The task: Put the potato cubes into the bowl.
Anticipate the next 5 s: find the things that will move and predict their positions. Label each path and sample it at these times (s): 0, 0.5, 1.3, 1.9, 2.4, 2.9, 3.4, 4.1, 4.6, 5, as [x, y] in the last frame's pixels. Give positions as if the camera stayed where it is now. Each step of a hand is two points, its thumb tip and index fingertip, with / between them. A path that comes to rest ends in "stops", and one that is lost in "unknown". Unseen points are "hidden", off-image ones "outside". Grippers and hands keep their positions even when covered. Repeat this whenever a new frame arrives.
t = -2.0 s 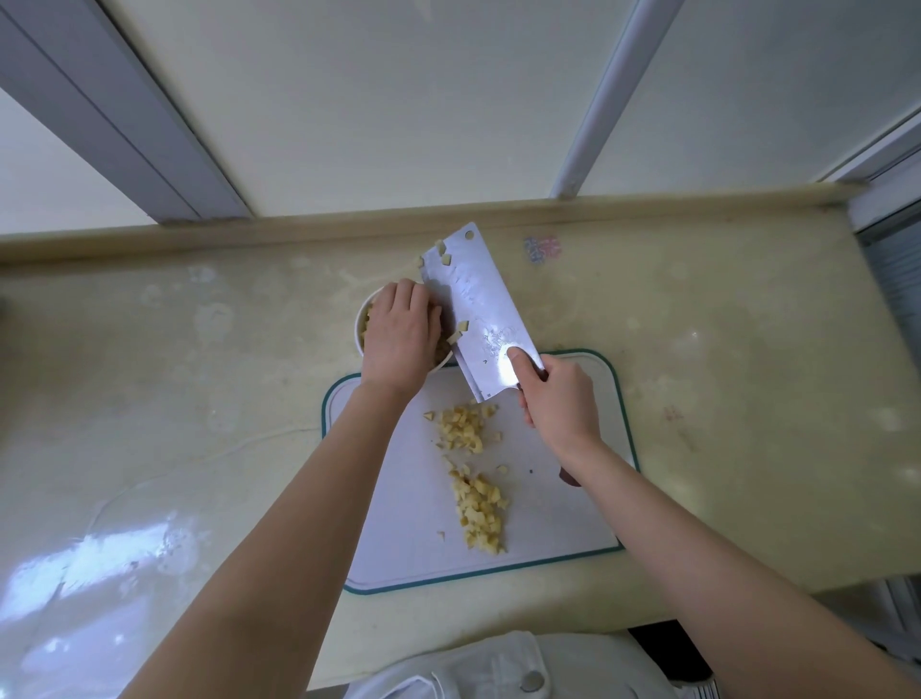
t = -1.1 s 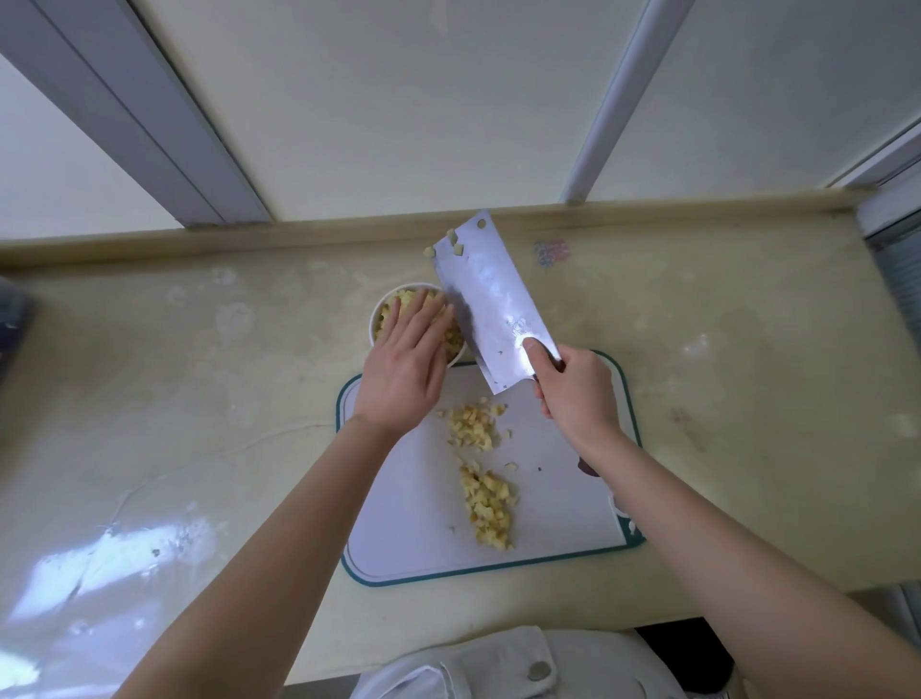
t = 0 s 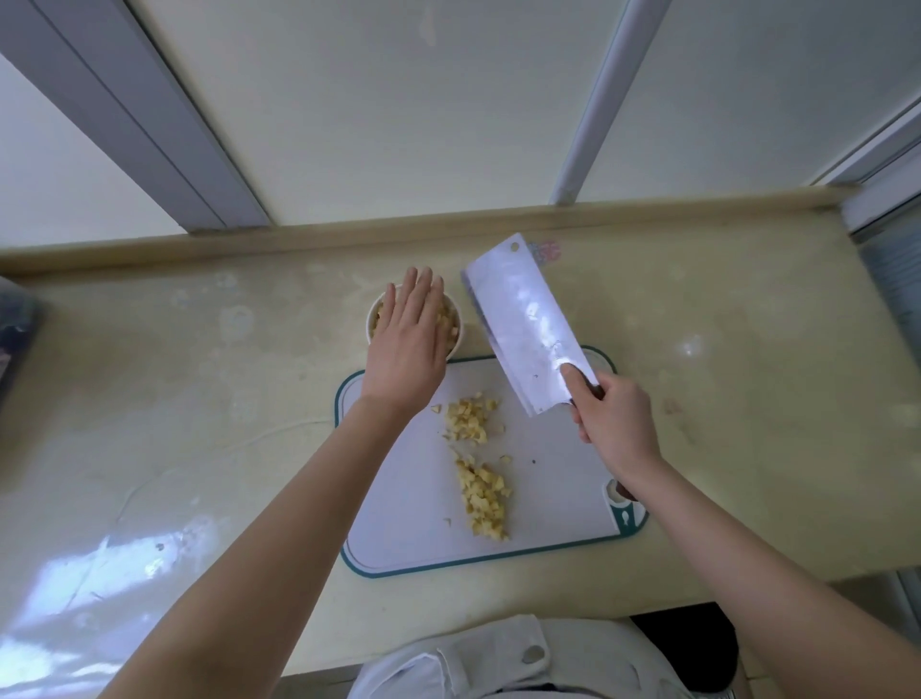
steel cleaver with brown handle: [535, 336] [600, 382] [586, 438] [558, 488] [569, 478] [561, 454] [612, 453] [510, 470] [515, 473] [598, 501]
left hand: [444, 318]/[438, 284] [485, 435]/[476, 387] [424, 433]/[420, 402] [508, 469]/[518, 424] [485, 488]/[472, 417] [578, 539]/[583, 478] [456, 467]/[437, 416] [436, 474]/[431, 435] [398, 485]/[404, 449] [407, 472]/[411, 437]
right hand: [570, 370]/[587, 415] [636, 427]/[635, 423] [630, 508]/[629, 474] [624, 566]/[590, 501] [668, 554]/[625, 493] [615, 538]/[628, 473] [652, 531]/[669, 492] [554, 530]/[551, 495] [577, 513]/[564, 481] [626, 542]/[629, 590]

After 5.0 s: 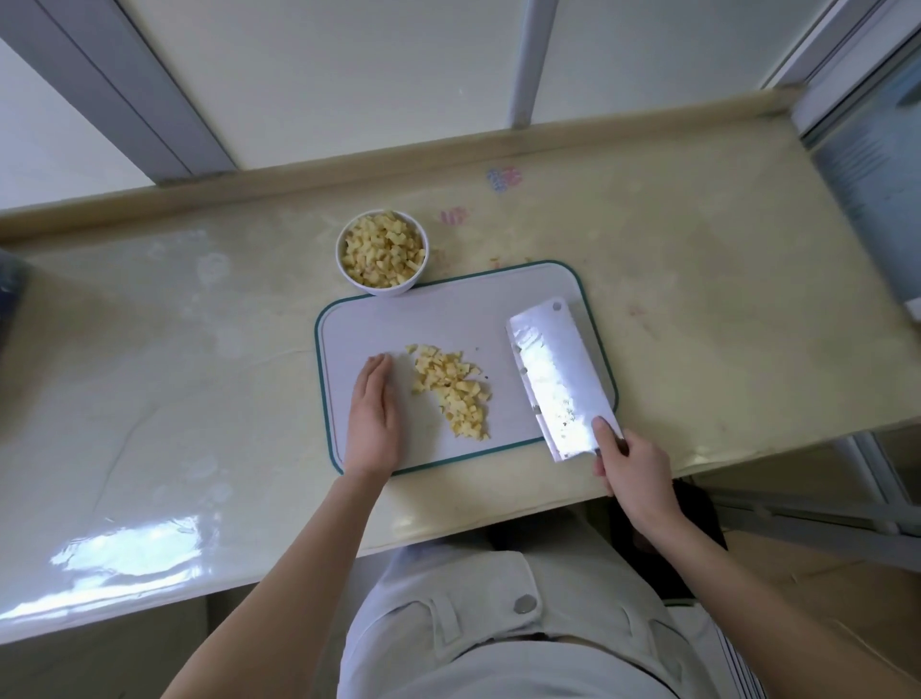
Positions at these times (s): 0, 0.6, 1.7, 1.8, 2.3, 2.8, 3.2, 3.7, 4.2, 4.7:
steel cleaver with brown handle: [567, 393] [504, 414] [502, 344] [495, 330] [435, 253] [421, 231] [418, 229] [425, 220] [429, 207] [435, 199]
bunch of yellow potato cubes: [455, 389] [470, 388] [478, 259] [470, 237] [383, 136] [357, 120] [342, 135] [353, 175] hidden hidden
left hand: [388, 385]/[389, 356] [435, 371]/[435, 345] [476, 292]/[457, 262] [470, 274]/[456, 246] [409, 206]/[397, 179] [402, 198]/[405, 188] [395, 215]/[396, 216] [392, 234]/[390, 225] [394, 204]/[400, 189] [406, 229]/[412, 212]
right hand: [594, 425]/[600, 467] [516, 453]/[517, 493] [504, 386]/[515, 416] [498, 369]/[509, 400] [445, 290]/[453, 320] [433, 269]/[444, 302] [431, 269]/[440, 301] [447, 258]/[458, 295] [452, 250]/[467, 282] [456, 242]/[469, 275]

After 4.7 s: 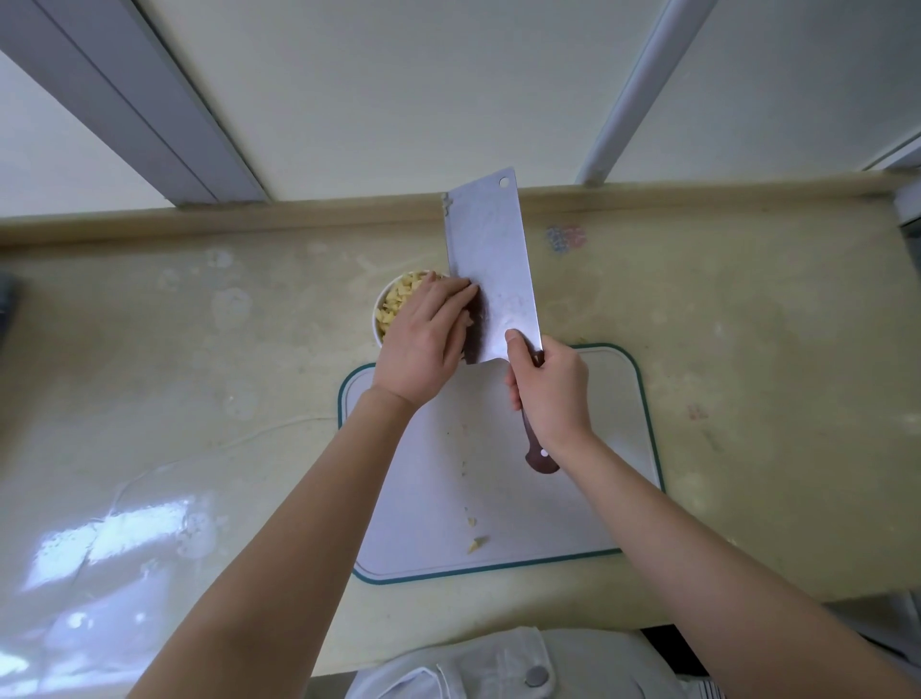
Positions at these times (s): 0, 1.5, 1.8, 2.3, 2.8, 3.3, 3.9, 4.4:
steel cleaver with brown handle: [497, 281] [529, 282] [589, 346] [577, 426] [519, 461] [528, 440] [571, 497] [581, 528]
left hand: [457, 307]/[465, 284] [459, 342]/[460, 311] [473, 432]/[482, 413] [431, 456]/[433, 426] [443, 509]/[451, 467] [384, 505]/[391, 463] [403, 509]/[410, 470] [451, 517]/[461, 484]
right hand: [513, 332]/[526, 376] [548, 343]/[558, 388] [613, 403]/[621, 450] [617, 476]/[627, 489] [589, 524]/[579, 496] [584, 489]/[566, 452] [630, 556]/[628, 568] [602, 568]/[585, 610]

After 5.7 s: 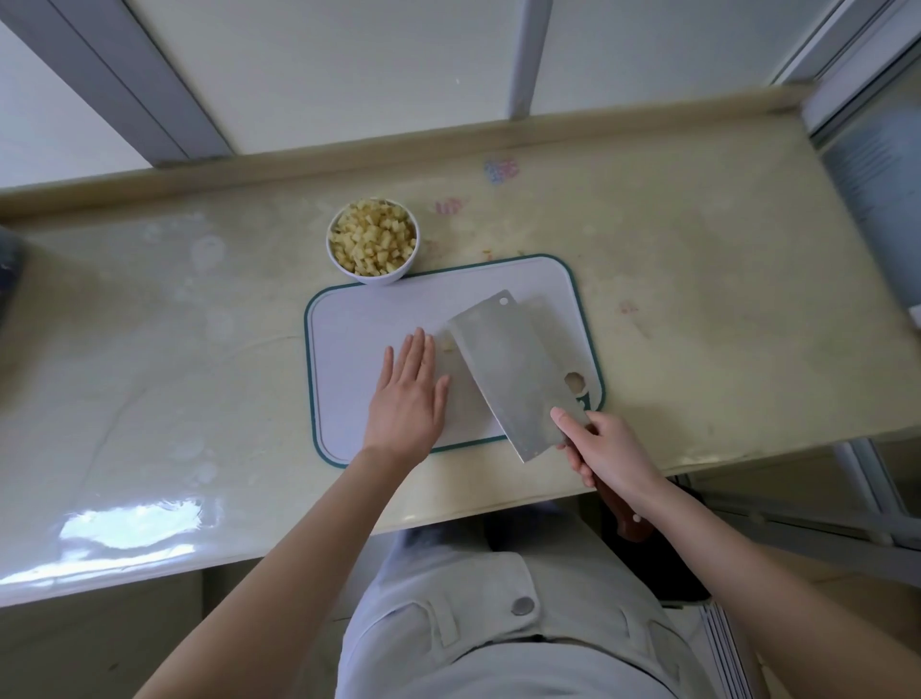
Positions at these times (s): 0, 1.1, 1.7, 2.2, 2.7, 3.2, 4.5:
steel cleaver with brown handle: [524, 386] [519, 392] [453, 438] [436, 439] [469, 396] [444, 430] [438, 266]
left hand: [442, 374]/[425, 332] [407, 389]/[418, 364] [407, 402]/[409, 368] [405, 399]/[402, 361] [370, 363]/[371, 330] [365, 403]/[359, 372] [415, 248]/[425, 223]
right hand: [551, 408]/[563, 445] [548, 416]/[560, 447] [472, 477]/[474, 510] [446, 479]/[454, 507] [493, 438]/[505, 463] [468, 468]/[478, 491] [455, 311]/[463, 338]

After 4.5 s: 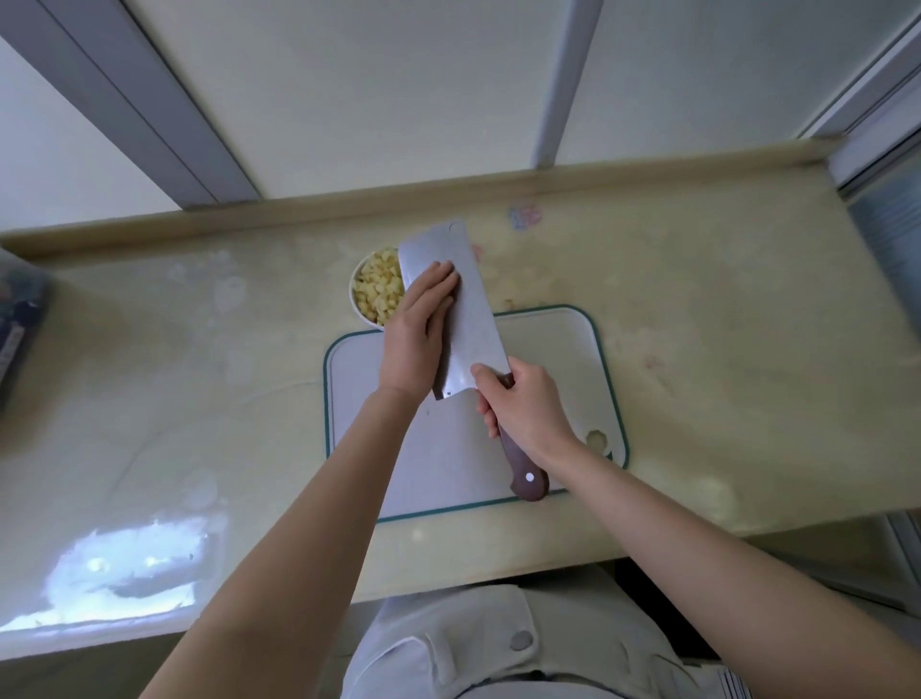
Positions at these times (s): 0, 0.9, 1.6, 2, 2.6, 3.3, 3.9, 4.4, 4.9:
steel cleaver with brown handle: [463, 324] [444, 254] [495, 280] [517, 334] [536, 343] [527, 397] [512, 408] stops
left hand: [440, 301]/[450, 276] [366, 273]/[388, 254] [435, 376]/[437, 365] [419, 421]/[415, 410] [422, 350]/[421, 354] [459, 348]/[465, 342] [452, 373]/[461, 359] [459, 334]/[476, 315] [458, 275]/[466, 264]
right hand: [479, 369]/[487, 398] [461, 295]/[465, 319] [509, 326]/[507, 356] [531, 376]/[532, 404] [549, 387]/[550, 416] [552, 418]/[569, 450] [548, 377]/[561, 371] [542, 293]/[541, 294] [507, 297]/[507, 295]

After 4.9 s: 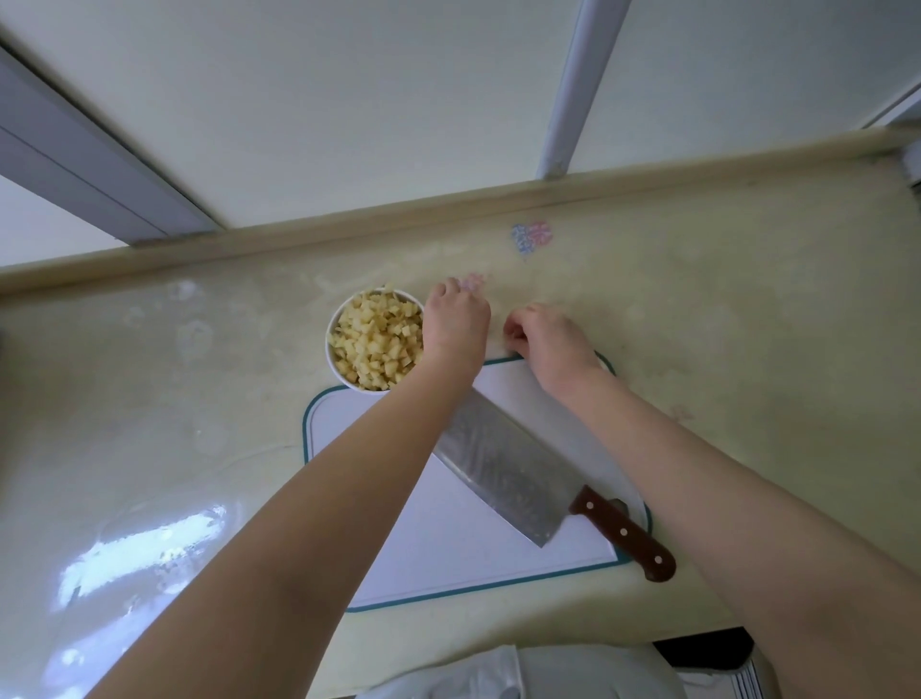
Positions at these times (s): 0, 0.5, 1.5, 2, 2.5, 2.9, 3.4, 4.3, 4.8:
steel cleaver with brown handle: [518, 471] [518, 471] [518, 471] [518, 471] [518, 471] [518, 471] [518, 471] [567, 416] [560, 463]
left hand: [454, 317]/[463, 299] [452, 320]/[457, 309] [351, 339]/[357, 296] [454, 373]/[462, 364] [456, 436]/[469, 411] [431, 436]/[443, 411] [400, 443]/[414, 427] [373, 476]/[366, 435] [403, 509]/[413, 476]
right hand: [511, 338]/[511, 334] [539, 334]/[540, 334] [396, 322]/[389, 312] [539, 328]/[538, 319] [570, 335]/[565, 336] [426, 319]/[424, 318] [436, 365]/[407, 339] [614, 501]/[630, 495] [586, 542]/[599, 550]

